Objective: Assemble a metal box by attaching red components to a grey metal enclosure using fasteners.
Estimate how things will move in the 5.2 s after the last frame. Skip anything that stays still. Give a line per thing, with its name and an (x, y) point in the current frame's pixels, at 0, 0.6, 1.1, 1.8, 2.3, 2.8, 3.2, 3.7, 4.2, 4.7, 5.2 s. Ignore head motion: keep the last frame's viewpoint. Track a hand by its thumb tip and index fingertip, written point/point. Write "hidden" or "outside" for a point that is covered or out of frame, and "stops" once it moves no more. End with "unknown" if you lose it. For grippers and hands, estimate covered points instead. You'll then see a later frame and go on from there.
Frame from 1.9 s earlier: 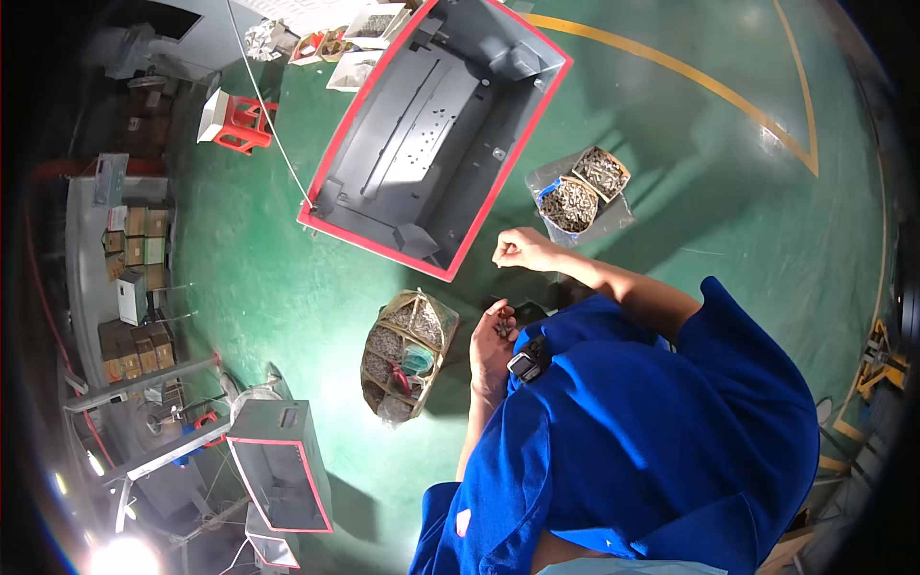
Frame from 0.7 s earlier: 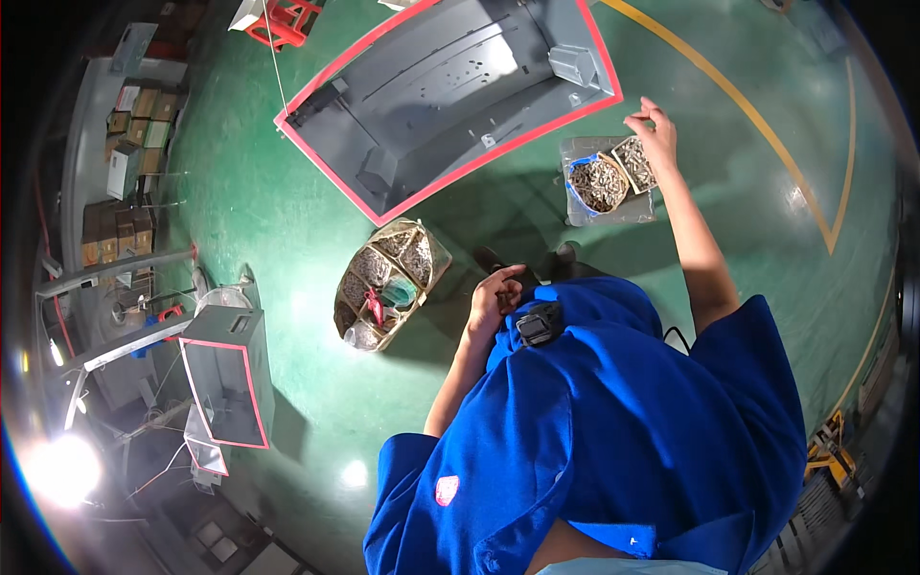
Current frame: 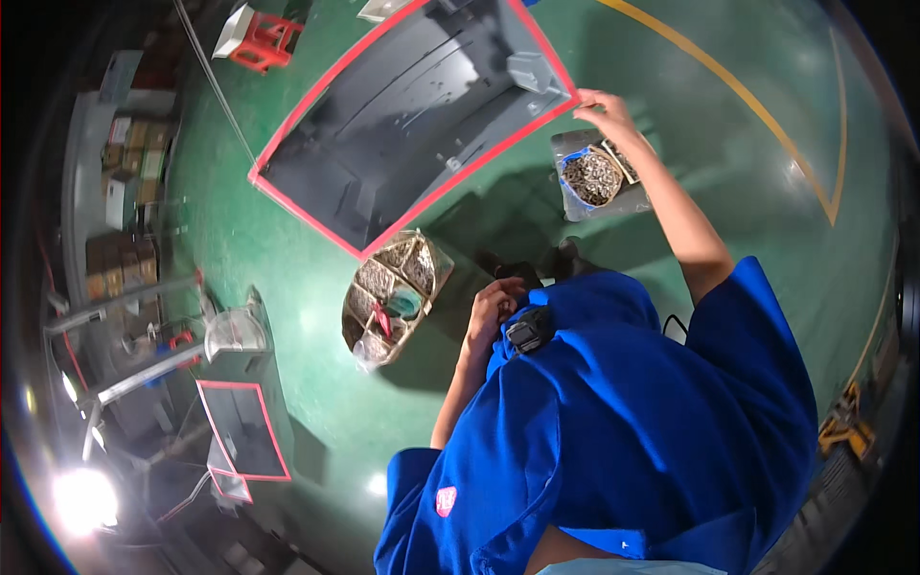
grey metal enclosure with red rim: (414, 118) (474, 93) (456, 105) (403, 116) (345, 158) (325, 185) (266, 159) (266, 159) (266, 159) (328, 154) (333, 160)
handful of small fasteners: (505, 306) (507, 288) (518, 276) (497, 260) (454, 244) (423, 186) (400, 143) (388, 135) (393, 153) (397, 166) (394, 178)
left hand: (506, 296)/(518, 279) (512, 270)/(522, 262) (527, 252)/(540, 244) (504, 247)/(515, 237) (460, 224)/(471, 217) (401, 169)/(436, 160) (350, 135)/(408, 105) (345, 129)/(396, 95) (348, 129)/(399, 95) (383, 150)/(390, 137) (377, 165)/(380, 153)
right hand: (577, 113)/(580, 108) (574, 145)/(577, 148) (490, 26)/(489, 28) (464, 30)/(468, 33) (435, 52)/(441, 55) (418, 79)/(426, 92) (400, 111)/(395, 105) (386, 128)/(383, 121) (391, 133)/(381, 126) (370, 70)/(372, 68) (349, 104)/(350, 103)

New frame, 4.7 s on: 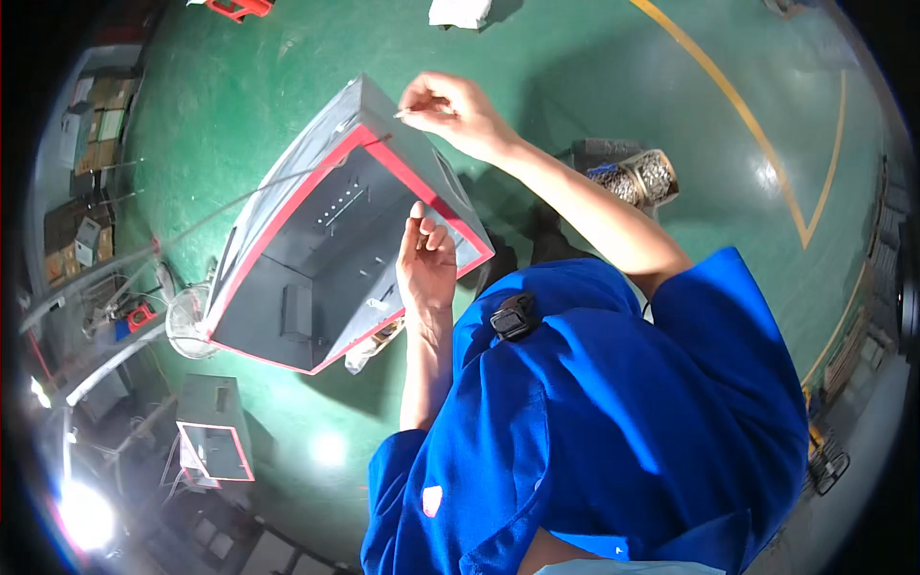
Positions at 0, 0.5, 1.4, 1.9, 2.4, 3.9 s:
grey metal enclosure with red rim: (342, 233) (342, 219) (333, 237) (318, 268) stops
handful of small fasteners: (428, 247) (414, 246) (393, 253) (443, 228) (463, 239) (525, 209)
left hand: (409, 222)/(418, 205) (391, 226)/(394, 210) (367, 232)/(372, 222) (425, 210)/(432, 190) (452, 203)/(466, 194) (522, 183)/(531, 180)
right hand: (406, 120)/(409, 116) (358, 146)/(359, 142) (325, 147)/(336, 149) (548, 209)/(560, 212) (566, 237)/(572, 235) (614, 230)/(616, 227)

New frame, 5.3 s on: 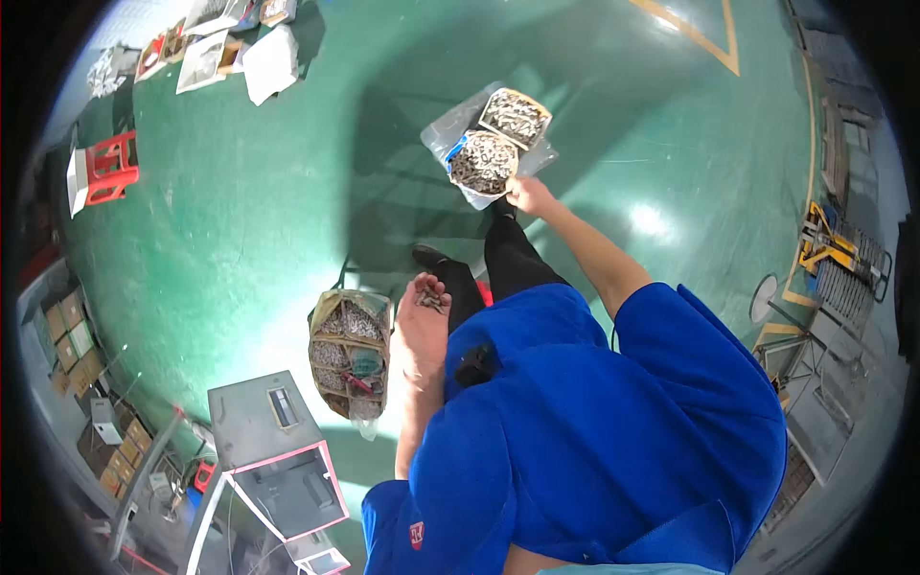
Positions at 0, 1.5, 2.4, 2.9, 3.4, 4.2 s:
handful of small fasteners: (430, 300) hidden (376, 343) (364, 347) (359, 345) (378, 346)
left hand: (409, 289)/(422, 280) (436, 265)/(462, 268) (350, 330)/(357, 330) (336, 333)/(341, 336) (330, 330)/(337, 335) (361, 331)/(378, 350)
right hand: (507, 197)/(509, 188) (455, 314)/(446, 307) (375, 393)/(362, 398) (357, 385)/(348, 389) (347, 394)/(339, 397) (378, 342)/(375, 338)

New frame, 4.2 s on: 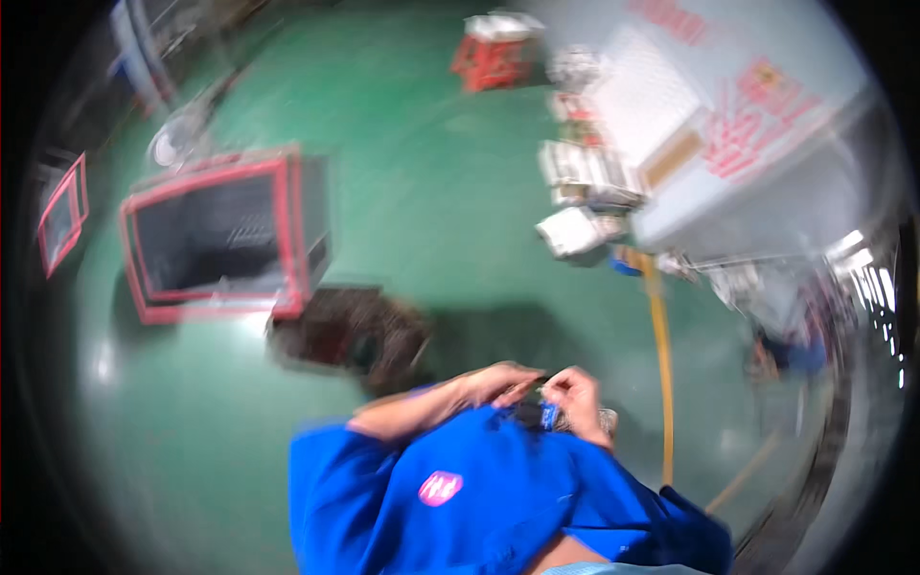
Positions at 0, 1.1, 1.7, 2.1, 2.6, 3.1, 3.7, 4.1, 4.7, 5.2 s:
handful of small fasteners: (520, 385) (565, 422) (585, 436) (588, 438) (589, 439) (587, 440) (595, 447) stops
left hand: (532, 368)/(515, 386) (587, 407)/(574, 422) (609, 423)/(591, 433) (611, 428)/(593, 436) (610, 430)/(592, 437) (606, 431)/(593, 438) (614, 438)/(605, 445) stops
right hand: (545, 385)/(548, 383) (611, 428)/(617, 422) (793, 563)/(797, 566) (799, 568)/(798, 571) (796, 561)/(790, 563) (741, 560)/(739, 553) outside/(731, 573) (704, 476)/(703, 471) (634, 456)/(634, 456) (622, 449)/(619, 449)

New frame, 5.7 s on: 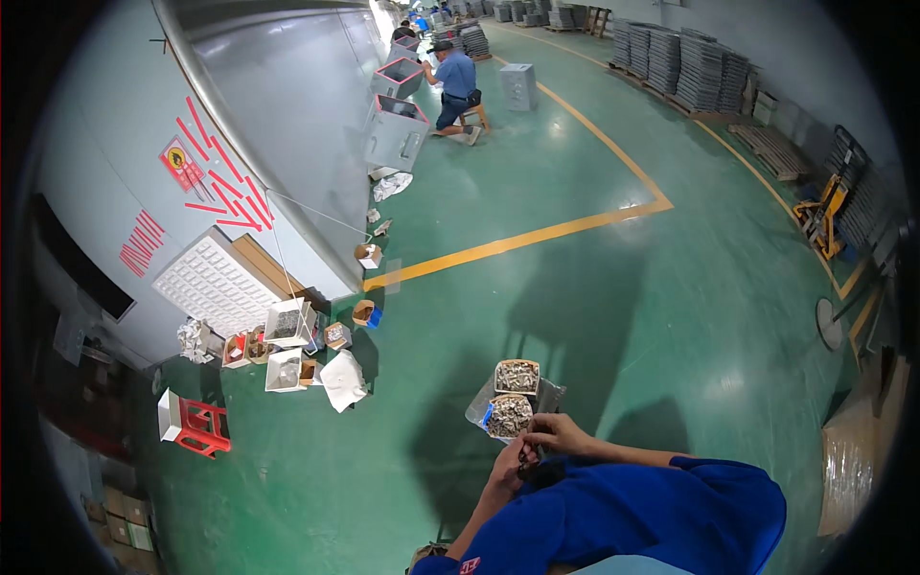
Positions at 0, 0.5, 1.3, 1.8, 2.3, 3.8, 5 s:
handful of small fasteners: (526, 459) (547, 447) (637, 350) (624, 284) (587, 240) (480, 157) (396, 155)
left hand: (520, 430)/(525, 448) (539, 414)/(551, 433) (638, 317)/(644, 339) (623, 264)/(623, 280) (585, 223)/(585, 235) (475, 153)/(479, 154) (393, 153)/(395, 154)
right hand: (528, 436)/(530, 437) (555, 429)/(555, 423) (651, 326)/(650, 327) (632, 265)/(632, 269) (611, 232)/(611, 233) (502, 166)/(503, 166) (401, 108)/(400, 105)

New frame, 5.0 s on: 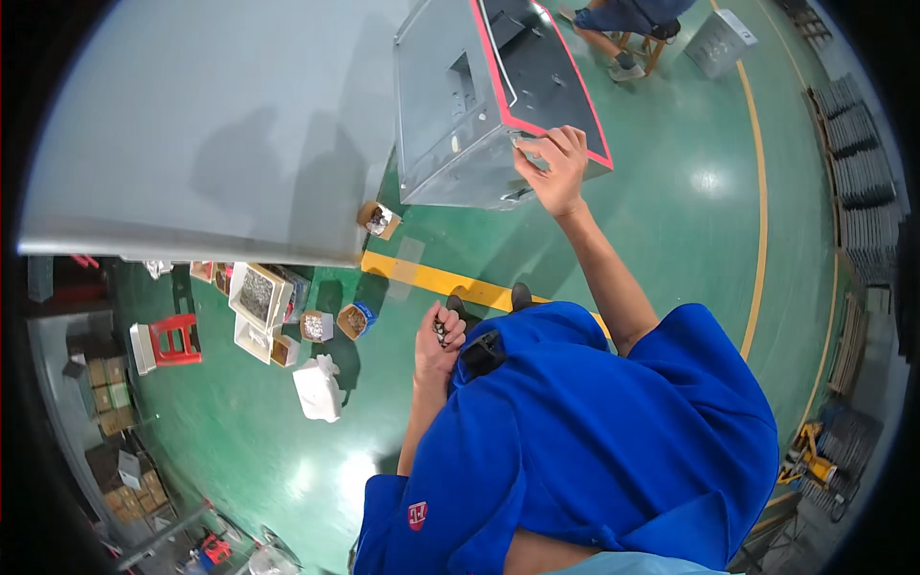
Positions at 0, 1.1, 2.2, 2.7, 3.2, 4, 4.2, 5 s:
handful of small fasteners: (441, 332) (397, 305) (482, 294) (583, 309) (609, 266) (643, 174) (654, 166) (664, 158)
grey metal enclosure with red rim: (492, 103) (506, 84) (510, 102) stops
left hand: (437, 302)/(439, 322) (399, 277)/(396, 296) (496, 273)/(499, 288) (600, 281)/(600, 304) (621, 230)/(622, 263) (640, 151)/(649, 158) (644, 144)/(655, 148) (649, 139)/(654, 137)
right hand: (522, 149)/(526, 149) (534, 139)/(542, 137) (516, 244)/(532, 233) (601, 300)/(612, 296) (623, 260)/(626, 249) (654, 156)/(653, 150) (667, 142)/(666, 135) (677, 136)/(677, 128)

